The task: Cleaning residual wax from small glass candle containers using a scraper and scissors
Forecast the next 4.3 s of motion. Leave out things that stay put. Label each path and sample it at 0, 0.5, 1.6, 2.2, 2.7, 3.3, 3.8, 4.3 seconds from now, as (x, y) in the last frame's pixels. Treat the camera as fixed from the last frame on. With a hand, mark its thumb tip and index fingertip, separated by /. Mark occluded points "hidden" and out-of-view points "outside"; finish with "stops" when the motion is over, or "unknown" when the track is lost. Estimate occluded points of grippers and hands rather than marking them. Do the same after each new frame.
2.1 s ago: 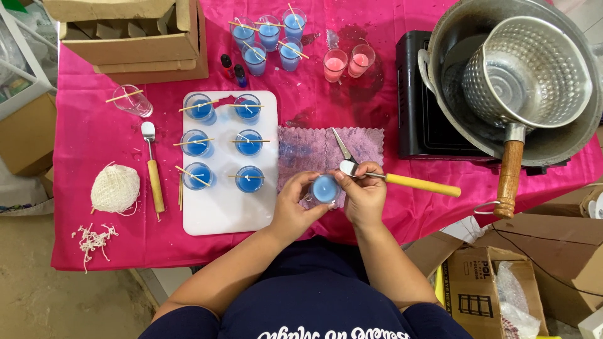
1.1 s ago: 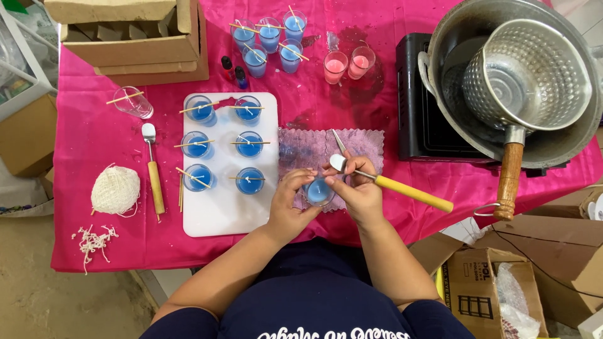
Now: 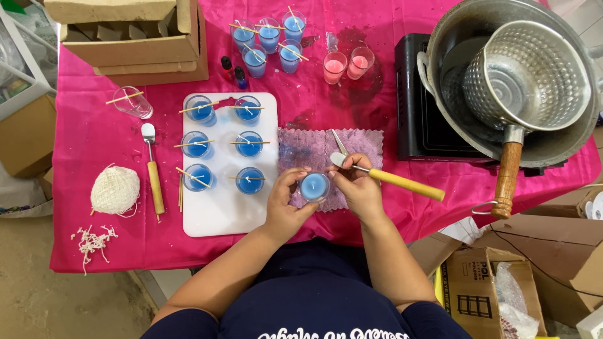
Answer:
metal scraper with yellow wooden handle: (387, 177) (384, 174) (378, 225) (377, 220) (387, 213) (377, 217) (386, 211) (380, 213)
right hand: (329, 174)/(345, 168) (341, 165)/(333, 160) (324, 200)/(327, 198) (326, 194)/(327, 196) (326, 192)/(331, 192) (322, 197)/(325, 196) stops

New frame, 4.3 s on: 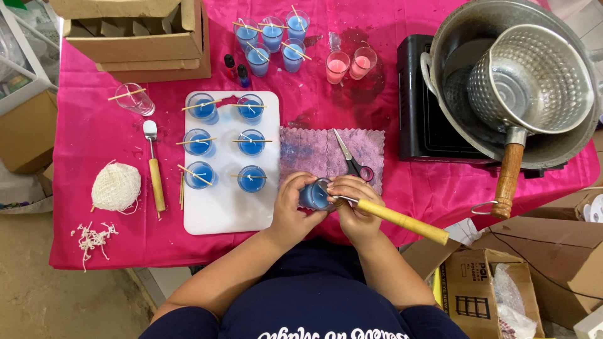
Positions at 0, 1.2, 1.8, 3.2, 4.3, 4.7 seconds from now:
metal scraper with yellow wooden handle: (383, 213) (395, 207) (381, 212) (382, 198) (381, 202) (374, 205)
left hand: (330, 203)/(313, 180) (332, 206)/(314, 183) (328, 204)/(314, 182) (330, 201)/(322, 181) (324, 195)/(327, 184) (323, 195)/(327, 183)
right hand: (324, 194)/(328, 193) (334, 193)/(337, 191) (324, 196)/(327, 195) (333, 182)/(350, 170) (334, 196)/(351, 172) (324, 194)/(345, 173)

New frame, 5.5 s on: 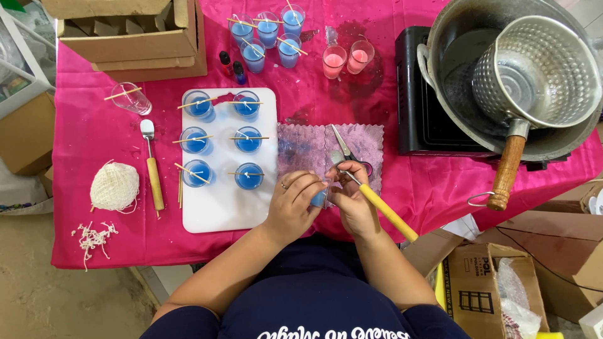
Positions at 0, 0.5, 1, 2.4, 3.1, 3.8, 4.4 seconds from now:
small glass with blue candle: (318, 196) (313, 192) (312, 195) (315, 199) (311, 186) (318, 190) (313, 179)
metal scraper with yellow wooden handle: (373, 198) (391, 204) (391, 204) (384, 211) (393, 210) (389, 180) (398, 169)
left hand: (323, 193)/(327, 183) (320, 191)/(319, 178) (318, 191)/(320, 182) (320, 194)/(325, 186) (326, 196)/(308, 173) (332, 201)/(316, 178) (332, 201)/(308, 163)
right hand: (322, 195)/(341, 168) (364, 176)/(356, 169) (345, 197)/(343, 190) (334, 193)/(336, 196) (356, 183)/(349, 175) (335, 173)/(341, 161) (348, 163)/(348, 162)

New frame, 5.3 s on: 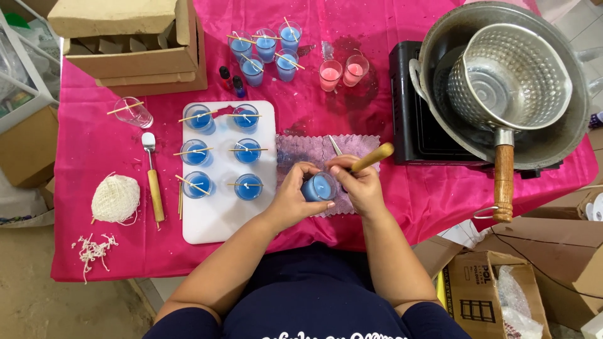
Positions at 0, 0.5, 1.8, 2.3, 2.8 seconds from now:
small glass with blue candle: (318, 187) (316, 186) (322, 187) (330, 194) (327, 182)
metal scraper with yellow wooden handle: (363, 163) (351, 167) (356, 173) (372, 162) (384, 162)
left hand: (329, 206)/(312, 173) (328, 204)/(315, 174) (333, 197)/(320, 174) (343, 210)/(331, 178) (334, 203)/(328, 167)
right hand: (331, 168)/(329, 162) (323, 175)/(322, 169) (333, 179)/(330, 170) (349, 162)/(339, 172) (363, 159)/(345, 154)

